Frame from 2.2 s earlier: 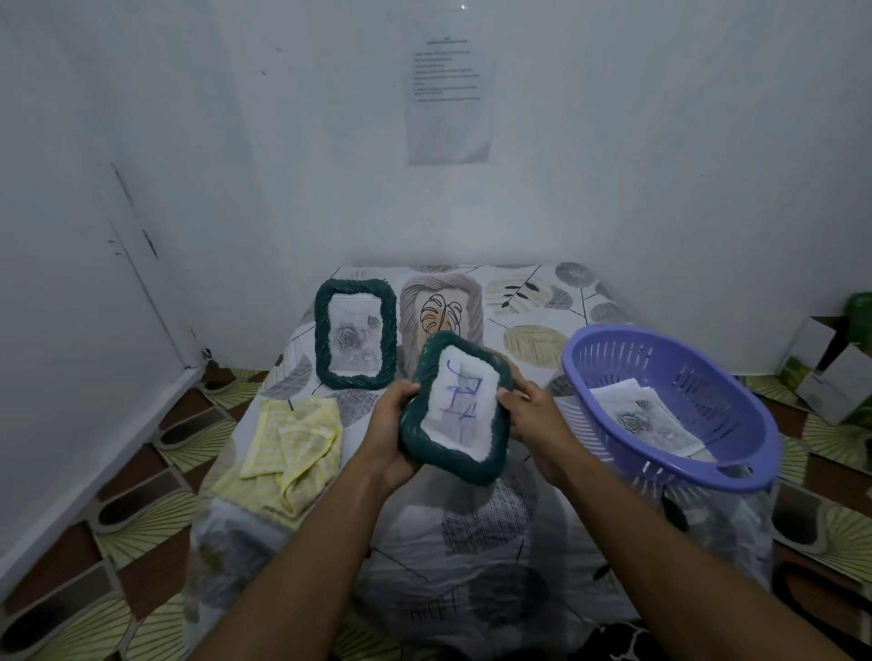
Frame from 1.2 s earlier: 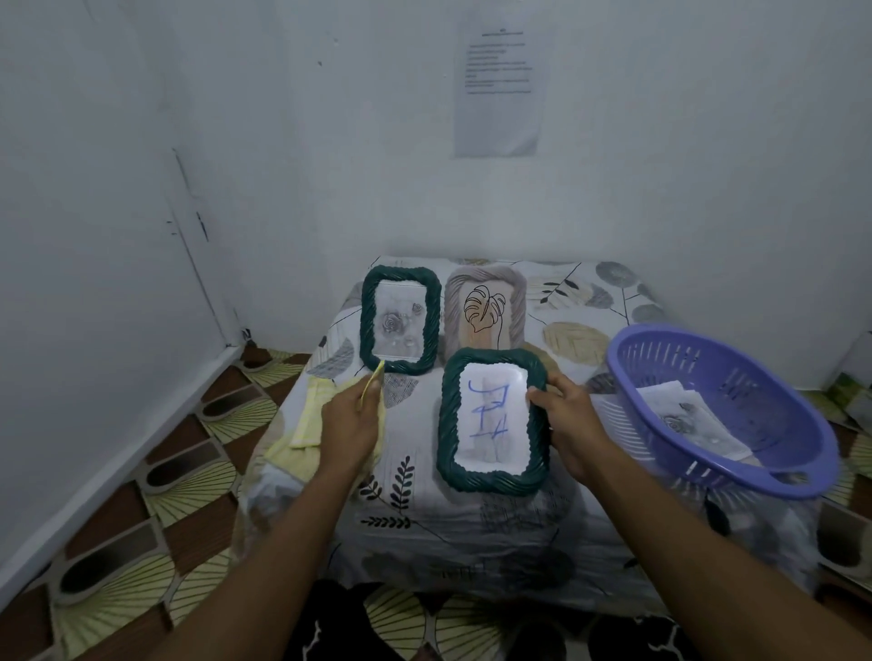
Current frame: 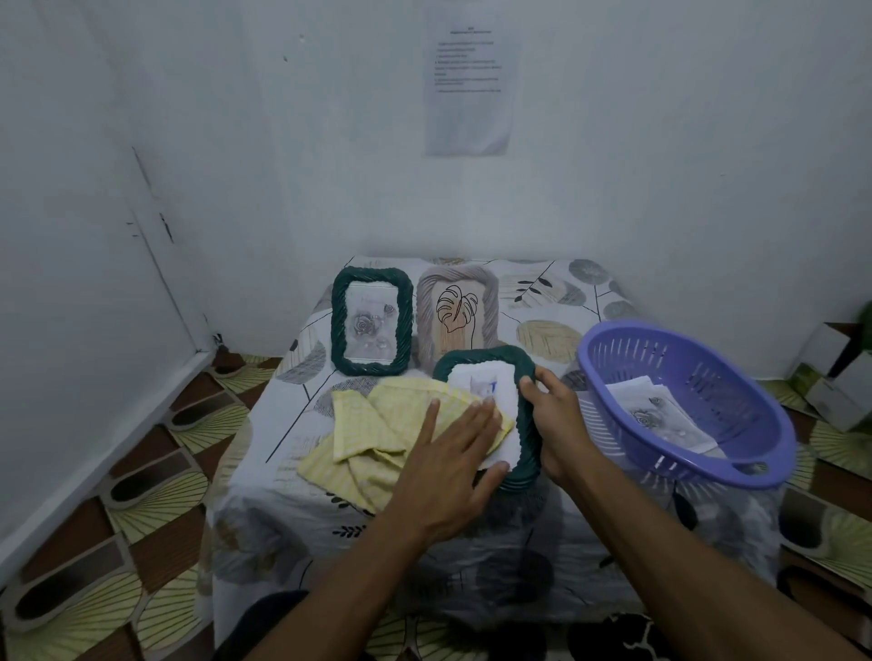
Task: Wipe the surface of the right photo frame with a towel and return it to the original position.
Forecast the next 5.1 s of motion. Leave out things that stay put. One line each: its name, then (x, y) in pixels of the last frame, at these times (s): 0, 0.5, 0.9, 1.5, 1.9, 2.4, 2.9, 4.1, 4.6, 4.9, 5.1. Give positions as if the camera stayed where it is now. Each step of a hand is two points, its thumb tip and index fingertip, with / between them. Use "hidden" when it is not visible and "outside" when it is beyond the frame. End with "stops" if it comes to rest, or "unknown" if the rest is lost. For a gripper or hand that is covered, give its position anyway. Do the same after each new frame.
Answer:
green photo frame with cat picture: (486, 413) (486, 427) (498, 406) (498, 407) (491, 419) (506, 411) (508, 413) (504, 374) (554, 282) (546, 302) (546, 319)
yellow towel: (386, 436) (382, 441) (374, 436) (395, 429) (388, 426) (385, 433) (340, 429) (315, 438) stops
left hand: (506, 459)/(498, 409) (494, 454)/(490, 406) (476, 450)/(466, 403) (517, 464)/(510, 409) (512, 424)/(491, 367) (483, 480)/(478, 420) (407, 434)/(400, 410) (462, 356)/(479, 341) (473, 409)/(464, 395) stops
right hand: (522, 378)/(511, 363) (519, 392)/(505, 381) (537, 369)/(525, 358) (537, 372)/(527, 365) (524, 381)/(509, 368) (546, 375)/(537, 366) (550, 380)/(542, 367) (559, 307)/(528, 323) (610, 233)/(587, 243) (585, 255)/(572, 265) (578, 264)/(564, 278)

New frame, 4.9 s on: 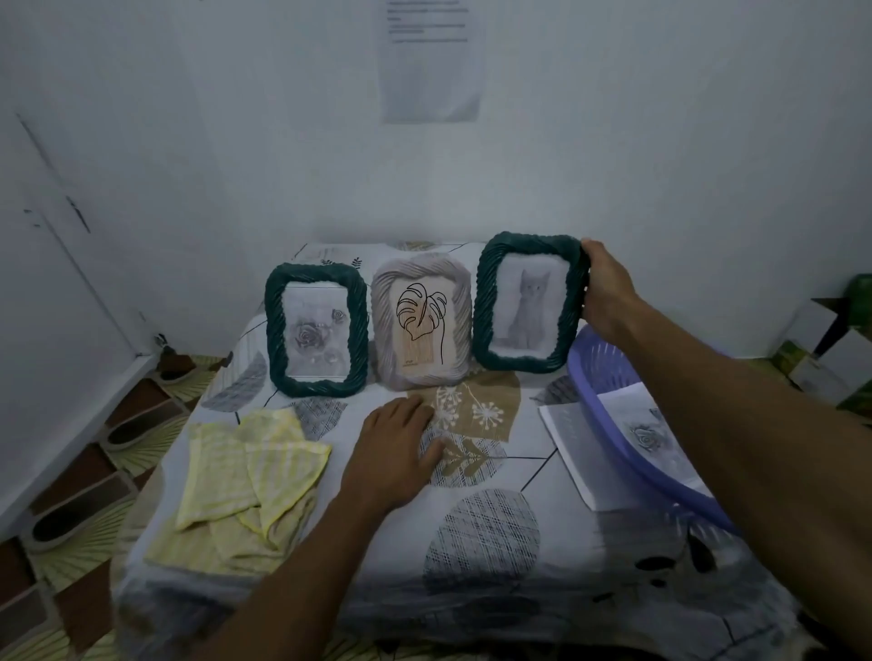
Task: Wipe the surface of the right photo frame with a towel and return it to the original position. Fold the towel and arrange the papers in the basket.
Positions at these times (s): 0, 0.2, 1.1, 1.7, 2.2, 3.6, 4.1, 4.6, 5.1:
green photo frame with cat picture: (529, 301) (527, 317) (525, 320) (533, 342) stops
yellow towel: (245, 489) (245, 489) (245, 489) (245, 489) (245, 489) (303, 514) (408, 463) (447, 455) (422, 397)
left hand: (443, 437)/(430, 410) (443, 437)/(432, 410) (444, 436)/(432, 409) (442, 438)/(423, 427) (420, 480)/(411, 429) (323, 463)/(319, 444) (326, 384)/(314, 359) (387, 382)/(397, 382) (344, 315)/(359, 317)
right hand: (575, 243)/(560, 257) (566, 254)/(550, 271) (575, 258)/(556, 277) (525, 313)/(533, 281) (472, 463)/(475, 430) (421, 502)/(421, 468) (455, 406)/(460, 422) (467, 367)/(463, 368) (476, 292)/(473, 299)

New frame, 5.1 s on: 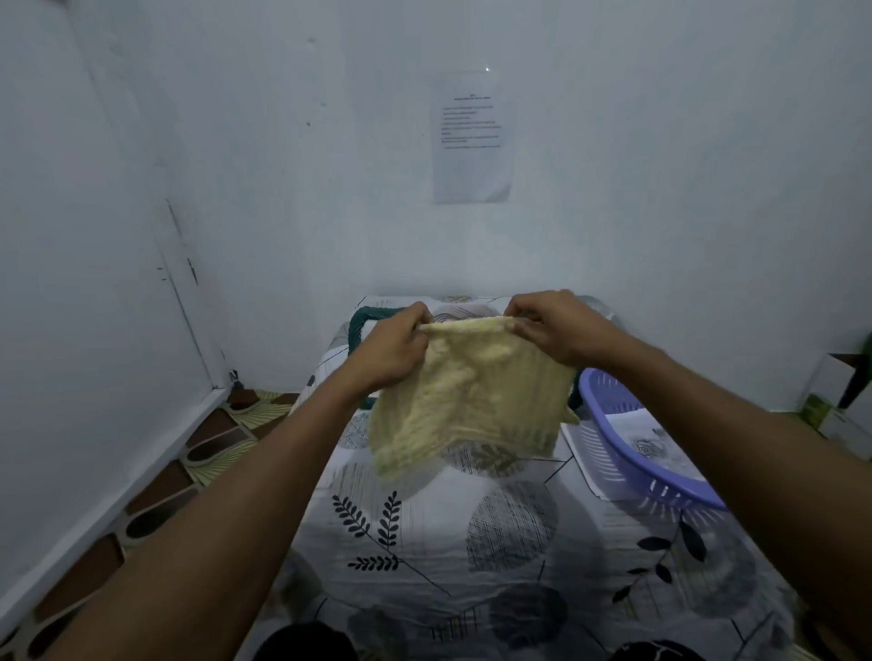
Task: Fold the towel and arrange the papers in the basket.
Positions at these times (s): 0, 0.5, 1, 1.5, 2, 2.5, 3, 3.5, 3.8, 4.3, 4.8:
yellow towel: (470, 393) (498, 411) (490, 443) (489, 421) (476, 415) (463, 404) (461, 423) (458, 428) (446, 424) (455, 405) (467, 431)
left hand: (421, 334)/(431, 335) (440, 388)/(431, 382) (427, 404)/(427, 394) (412, 364)/(401, 364) (392, 363)/(381, 358) (390, 341)/(386, 340) (467, 353)/(472, 345) (474, 371)/(480, 351) (439, 362)/(453, 352) (407, 356)/(416, 359) (428, 423)/(431, 428)
right hand: (508, 320)/(506, 325) (531, 333)/(530, 339) (551, 375)/(542, 367) (570, 372)/(569, 369) (560, 364)/(564, 362) (546, 353)/(541, 354) (477, 356)/(474, 354) (473, 352)/(482, 359) (487, 399)/(484, 382) (496, 363)/(500, 352) (508, 414)/(509, 418)

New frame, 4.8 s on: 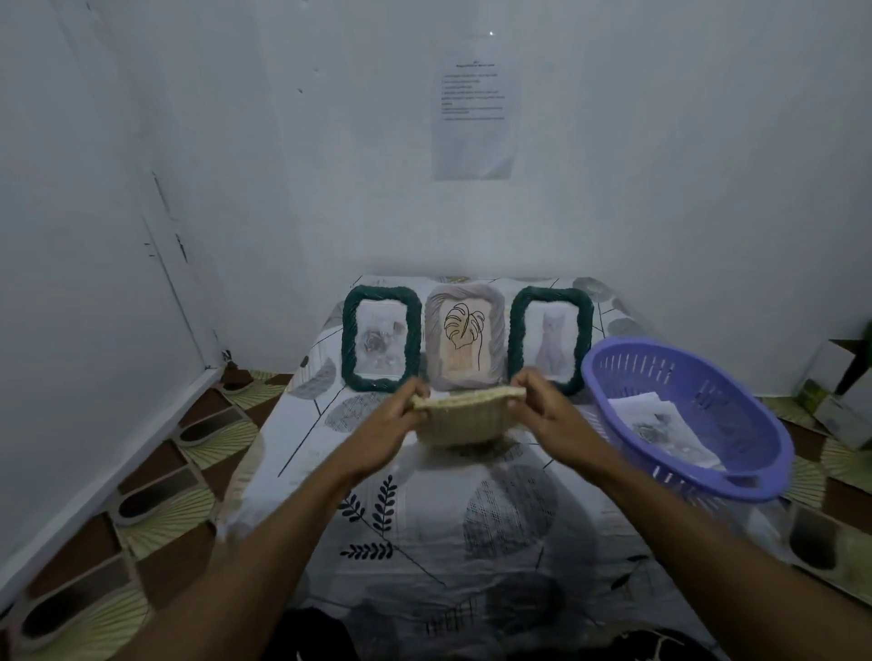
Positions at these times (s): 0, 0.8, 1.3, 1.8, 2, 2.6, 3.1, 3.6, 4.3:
yellow towel: (466, 416) (469, 438) (464, 437) (375, 424) (339, 420) (337, 433) (327, 434) stops
purple plastic basket: (687, 418) (687, 418) (687, 418) (687, 418) (687, 418) (687, 418) (687, 418) (664, 418) (698, 425)
stack of white sheets with rose print: (594, 423) (594, 423) (594, 423) (594, 423) (594, 423) (594, 423) (594, 423) (594, 423) (620, 448)
left hand: (426, 408)/(429, 412) (434, 414)/(435, 409) (442, 419)/(443, 381) (365, 399)/(371, 395) (322, 398)/(320, 393) (330, 429)/(326, 415) (437, 411)/(431, 403) (592, 434)/(567, 417) (617, 444)/(595, 391)
right hand: (509, 399)/(510, 403) (500, 417)/(510, 425) (481, 406)/(481, 397) (402, 416)/(410, 399) (367, 407)/(381, 387) (355, 432)/(358, 416) (490, 379)/(485, 373) (716, 407)/(712, 387) (780, 434)/(767, 389)

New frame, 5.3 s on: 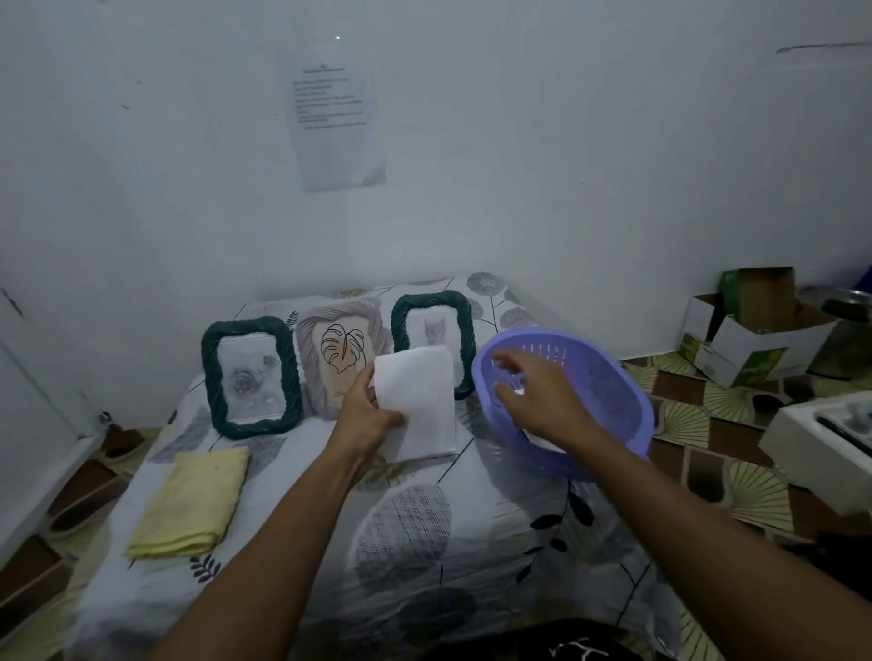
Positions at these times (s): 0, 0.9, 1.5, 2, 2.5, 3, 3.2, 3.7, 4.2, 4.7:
stack of white sheets with rose print: (416, 403) (376, 410) (378, 438) (376, 425) (481, 362) (546, 413) (542, 415) (536, 414) (546, 425) (543, 424)
left hand: (404, 423)/(386, 364) (382, 431)/(388, 405) (359, 447)/(361, 419) (358, 434)/(357, 406) (448, 369)/(452, 362) (501, 412)/(483, 386) stops
right hand: (497, 385)/(494, 355) (401, 449)/(373, 407) (411, 429)/(394, 409) (414, 417)/(402, 431) (507, 339)/(508, 350) (565, 395)/(571, 389) (545, 410)/(563, 378) (513, 432)/(541, 375) (514, 412)/(520, 377) (529, 385)/(527, 361)

